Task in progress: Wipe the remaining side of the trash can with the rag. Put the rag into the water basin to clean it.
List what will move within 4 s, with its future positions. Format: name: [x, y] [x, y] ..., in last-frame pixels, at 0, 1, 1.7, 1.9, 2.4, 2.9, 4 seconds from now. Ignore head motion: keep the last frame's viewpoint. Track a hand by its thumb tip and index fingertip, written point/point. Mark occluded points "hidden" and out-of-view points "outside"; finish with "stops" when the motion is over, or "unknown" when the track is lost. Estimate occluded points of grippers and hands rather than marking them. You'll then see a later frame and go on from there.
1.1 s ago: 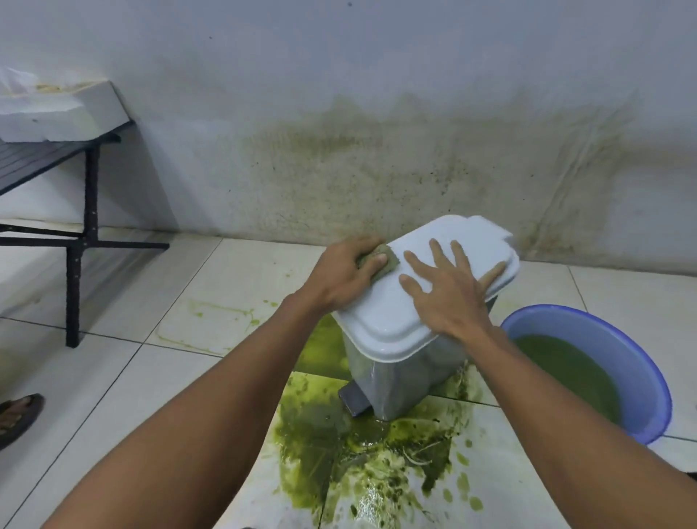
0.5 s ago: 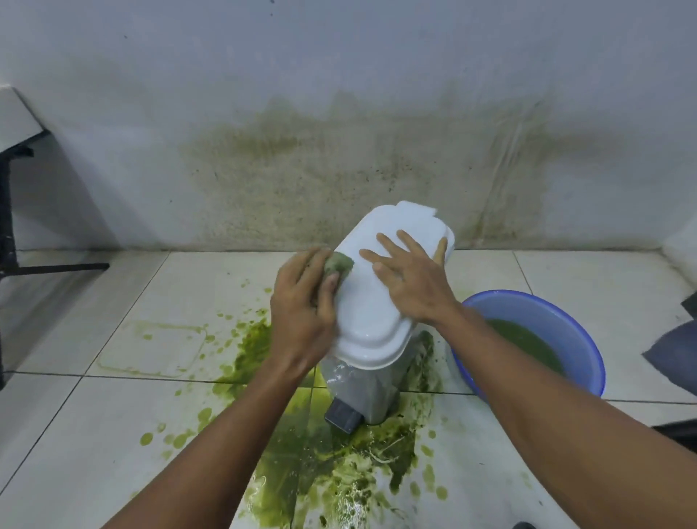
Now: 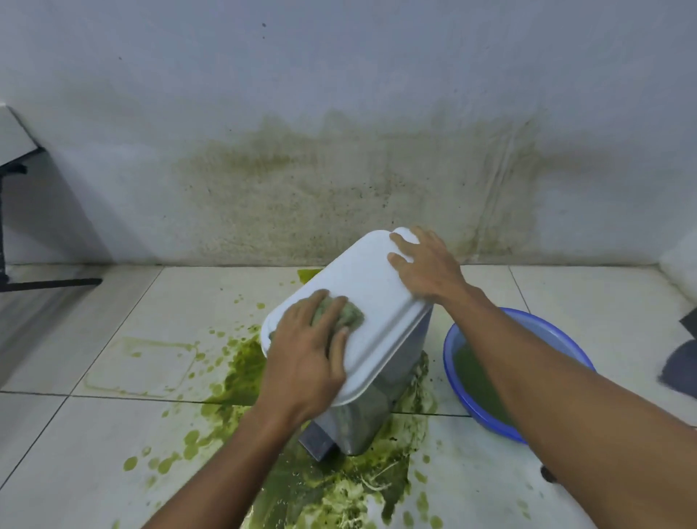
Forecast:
gray pedal trash can with white lid: [357, 333] [329, 353] [330, 355] [334, 359] [313, 351] stops
green-stained rag: [340, 314] [273, 289] [260, 344] [310, 344] [382, 381] [494, 332] [500, 439]
left hand: [343, 329]/[339, 302] [282, 296]/[266, 264] [261, 364]/[253, 322] [309, 365]/[309, 323] [363, 402]/[377, 356] [515, 344]/[482, 276] [478, 400]/[491, 407]
right hand: [392, 251]/[394, 233] [404, 278]/[391, 263] [387, 287]/[383, 264] [380, 292]/[371, 272] [407, 312]/[399, 295] [517, 323]/[511, 298] [533, 431]/[526, 421]

